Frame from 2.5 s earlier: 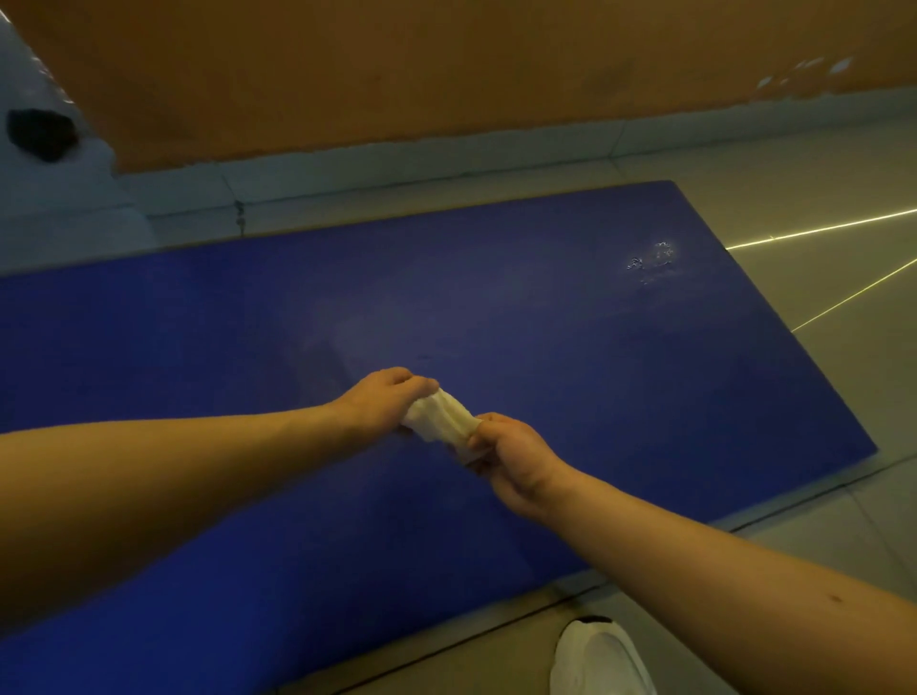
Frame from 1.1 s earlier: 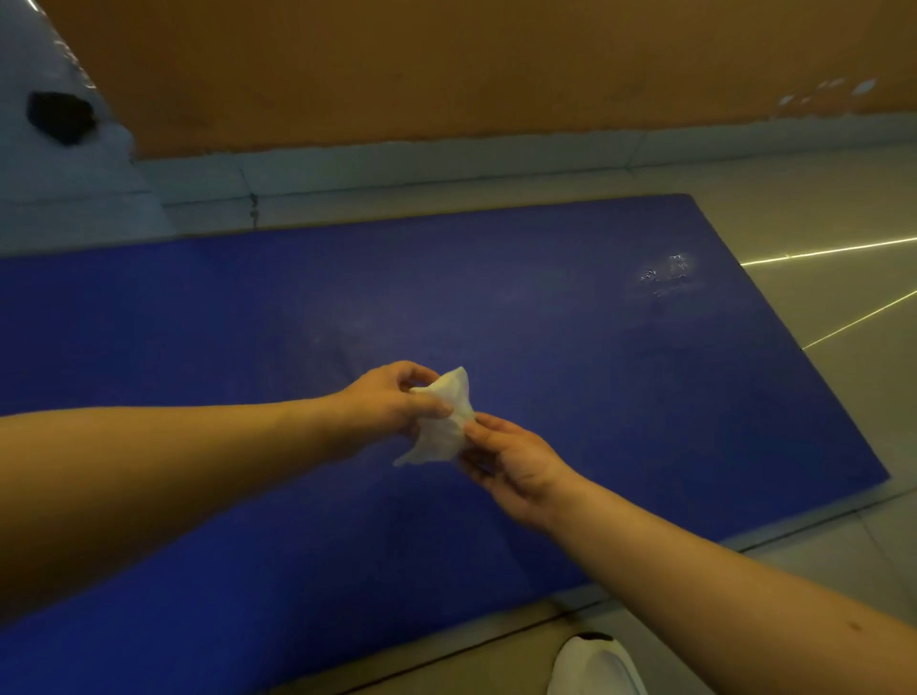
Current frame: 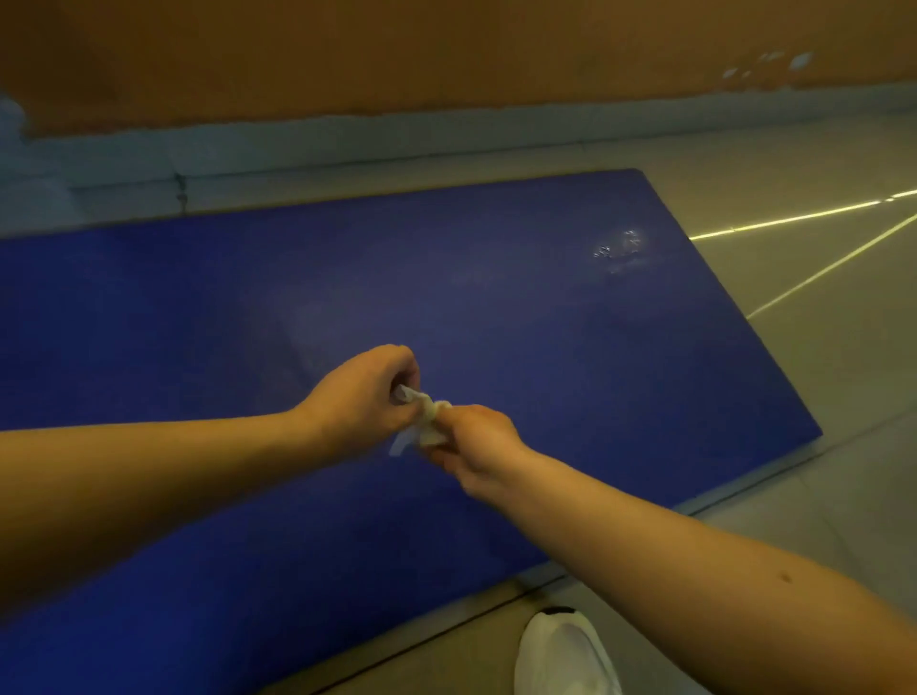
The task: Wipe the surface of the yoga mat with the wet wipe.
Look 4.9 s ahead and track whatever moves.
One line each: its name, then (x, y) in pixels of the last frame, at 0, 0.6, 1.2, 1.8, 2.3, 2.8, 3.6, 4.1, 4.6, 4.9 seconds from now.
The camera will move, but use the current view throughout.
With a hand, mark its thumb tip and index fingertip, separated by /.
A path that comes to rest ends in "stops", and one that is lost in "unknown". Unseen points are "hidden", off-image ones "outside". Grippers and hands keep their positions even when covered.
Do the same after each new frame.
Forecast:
white wet wipe: (423, 421) (675, 423) (737, 434) (663, 430) (592, 420) (584, 413) (581, 386) (575, 332) (642, 308) (505, 337)
left hand: (425, 401)/(410, 394) (534, 442)/(550, 419) (592, 443)/(598, 428) (598, 431)/(597, 426) (579, 388)/(576, 373) (571, 388)/(568, 369) (559, 374)/(554, 367) (545, 374)/(530, 350) (536, 378)/(533, 348) (482, 357)/(478, 349)
right hand: (430, 416)/(422, 420) (666, 433)/(663, 436) (748, 458)/(728, 448) (675, 435)/(666, 437) (596, 440)/(583, 432) (590, 431)/(582, 427) (585, 401)/(580, 405) (576, 346)/(568, 346) (646, 317)/(646, 314) (504, 348)/(496, 354)

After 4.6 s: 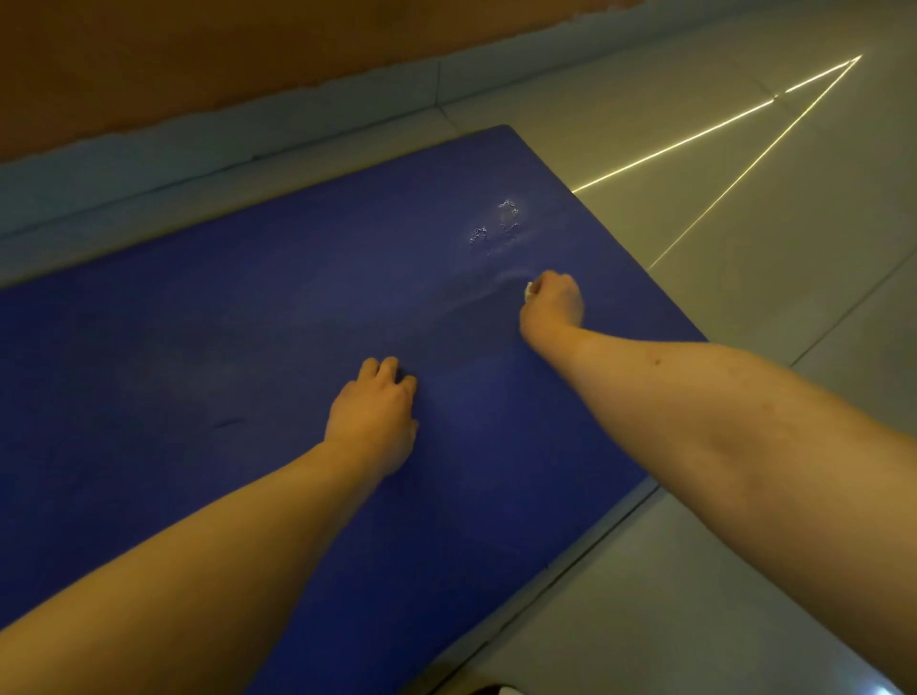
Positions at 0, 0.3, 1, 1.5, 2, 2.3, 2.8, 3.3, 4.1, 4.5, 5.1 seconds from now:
white wet wipe: (530, 291) (371, 372) (157, 325) (237, 305) (455, 320) (469, 315) (504, 256) (486, 235) (474, 195) (381, 215) (339, 191)
left hand: (416, 412)/(410, 374) (344, 407)/(343, 393) (161, 349)/(159, 343) (225, 320)/(221, 316) (378, 371)/(383, 349) (425, 357)/(419, 334) (406, 315)/(402, 307) (387, 307)/(380, 285) (400, 289)/(355, 243) stops
right hand: (537, 301)/(538, 297) (372, 386)/(366, 395) (178, 325)/(168, 319) (240, 295)/(220, 306) (475, 310)/(462, 305) (476, 317)/(482, 317) (517, 260)/(514, 261) (498, 240)/(490, 242) (494, 201)/(494, 200) (398, 229)/(390, 226) (348, 193)/(364, 197)

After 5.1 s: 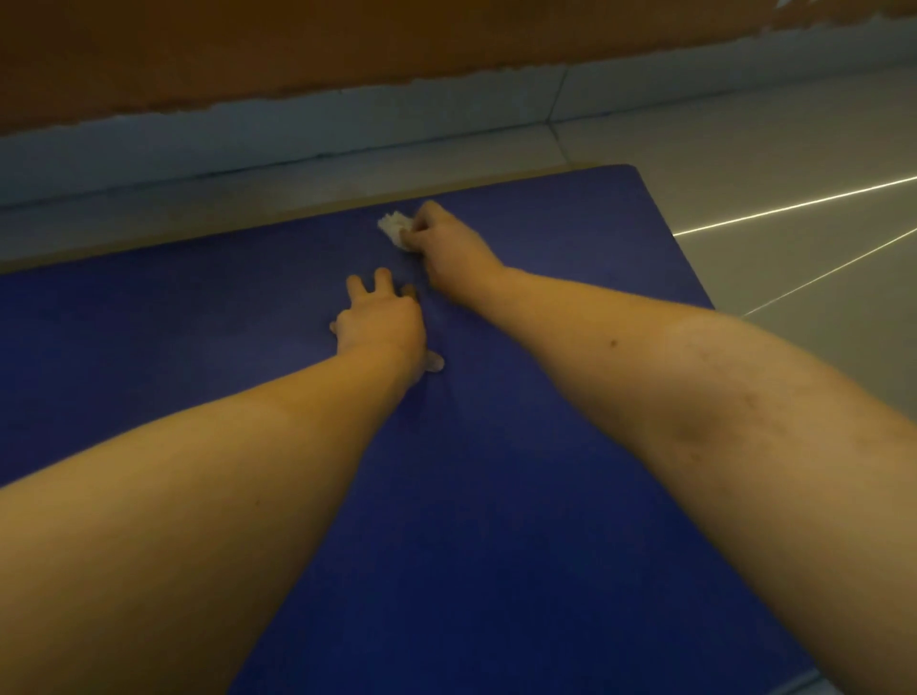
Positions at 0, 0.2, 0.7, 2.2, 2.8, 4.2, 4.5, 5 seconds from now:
white wet wipe: (396, 229) (528, 181) (460, 230) (593, 404) (509, 545) (395, 658) (412, 641) (410, 641)
left hand: (442, 365)/(405, 296) (444, 365)/(404, 294) (441, 361)/(405, 286) (383, 542)/(387, 492) (423, 582)/(418, 531) (399, 655)/(377, 565) (382, 638)/(364, 546) (413, 651)/(390, 599)
right hand: (406, 233)/(424, 241) (542, 202)/(532, 174) (472, 258)/(471, 260) (581, 431)/(590, 415) (542, 595)/(519, 566) (395, 643)/(405, 593) (437, 619)/(434, 586) (432, 596)/(428, 559)

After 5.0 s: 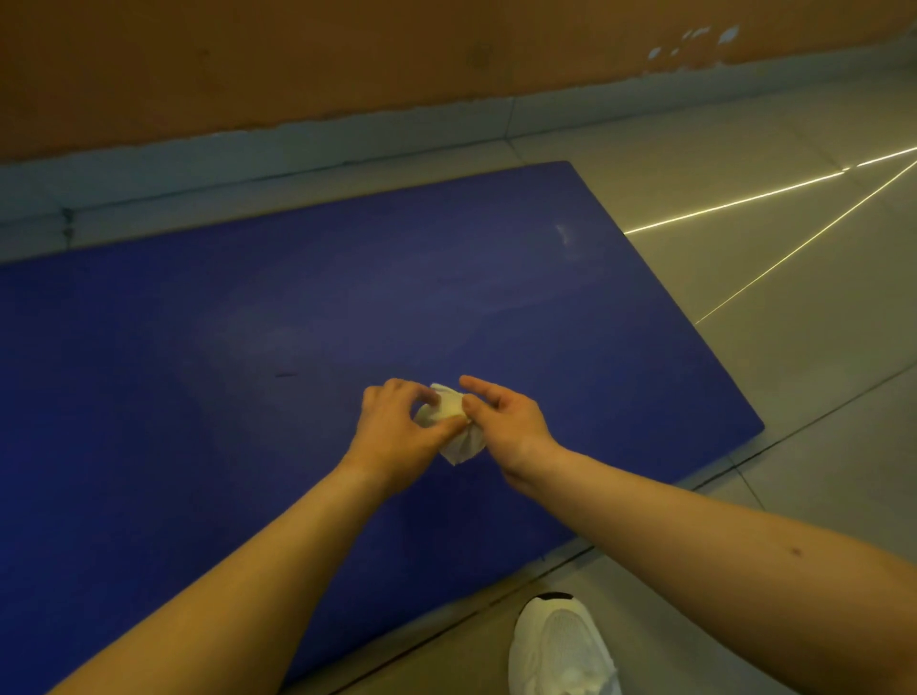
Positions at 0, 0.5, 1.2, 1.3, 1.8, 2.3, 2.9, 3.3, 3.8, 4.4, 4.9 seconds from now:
white wet wipe: (453, 423) (553, 423) (627, 420) (653, 412) (655, 443) (714, 375) (706, 345) (591, 378) (633, 317) (670, 299) (581, 406)
left hand: (458, 415)/(438, 397) (532, 412)/(527, 410) (599, 428)/(597, 407) (596, 431)/(595, 412) (597, 428)/(592, 415) (593, 431)/(591, 418) (589, 405)/(592, 402) (554, 354)/(542, 337) (540, 346)/(533, 336) (539, 352)/(531, 339) (534, 367)/(533, 347)
right hand: (464, 396)/(458, 380) (556, 417)/(562, 410) (614, 441)/(606, 434) (661, 430)/(647, 419) (655, 457)/(644, 456) (715, 381)/(702, 388) (713, 355)/(702, 355) (593, 383)/(588, 391) (638, 318)/(633, 333) (677, 304)/(670, 304) (592, 389)/(582, 397)

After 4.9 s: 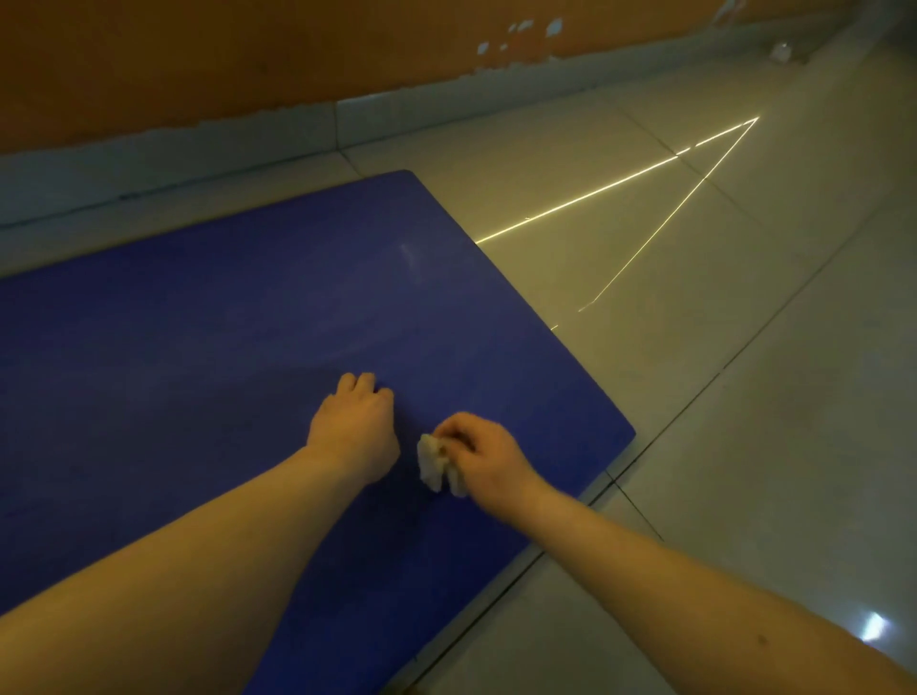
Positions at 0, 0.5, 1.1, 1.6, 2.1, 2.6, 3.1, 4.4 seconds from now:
white wet wipe: (437, 463) (438, 424) (490, 301) (491, 274) (455, 266) (419, 258) (478, 277) (411, 220)
left hand: (382, 423)/(382, 396) (349, 419)/(346, 404) (342, 373)/(333, 364) (347, 346)/(335, 332) (330, 327)/(321, 311) (332, 339)/(319, 303) (329, 340)/(318, 305) (332, 319)/(276, 273)
right hand: (447, 439)/(437, 451) (446, 429)/(455, 429) (494, 302)/(497, 308) (494, 280)/(497, 281) (348, 341)/(355, 347) (432, 266)/(427, 262) (485, 278)/(484, 272) (428, 223)/(417, 220)

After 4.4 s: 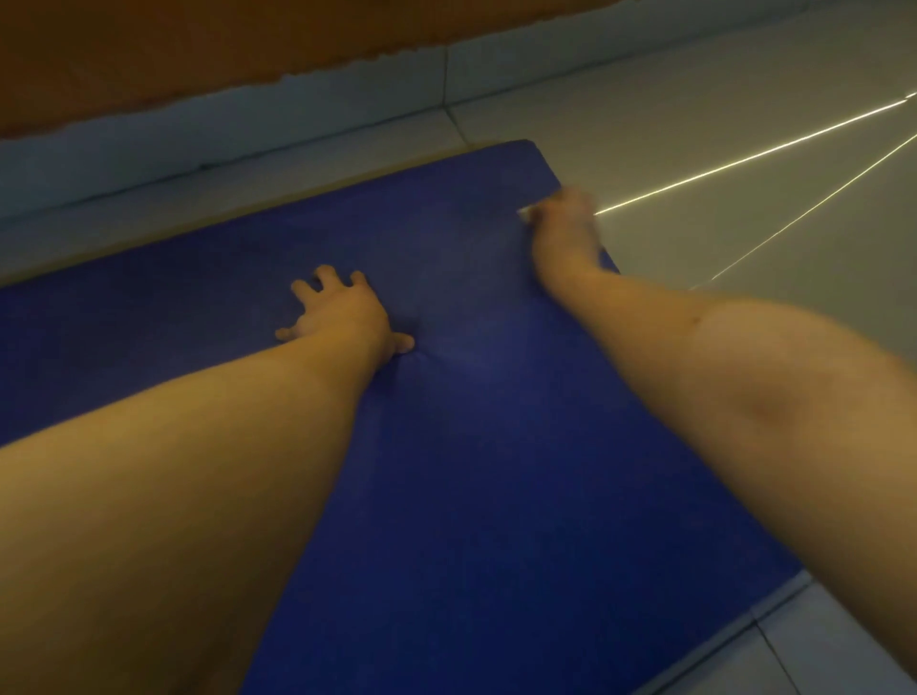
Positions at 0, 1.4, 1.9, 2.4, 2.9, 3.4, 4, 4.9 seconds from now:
white wet wipe: (526, 214) hidden (394, 162) (414, 171) (463, 198) (514, 226) (475, 292) (629, 358)
left hand: (414, 341)/(356, 275) (415, 343)/(354, 274) (415, 345)/(352, 271) (414, 344)/(352, 271) (416, 344)/(353, 267) (416, 341)/(354, 266) (405, 350)/(378, 318) (366, 437)/(356, 386)

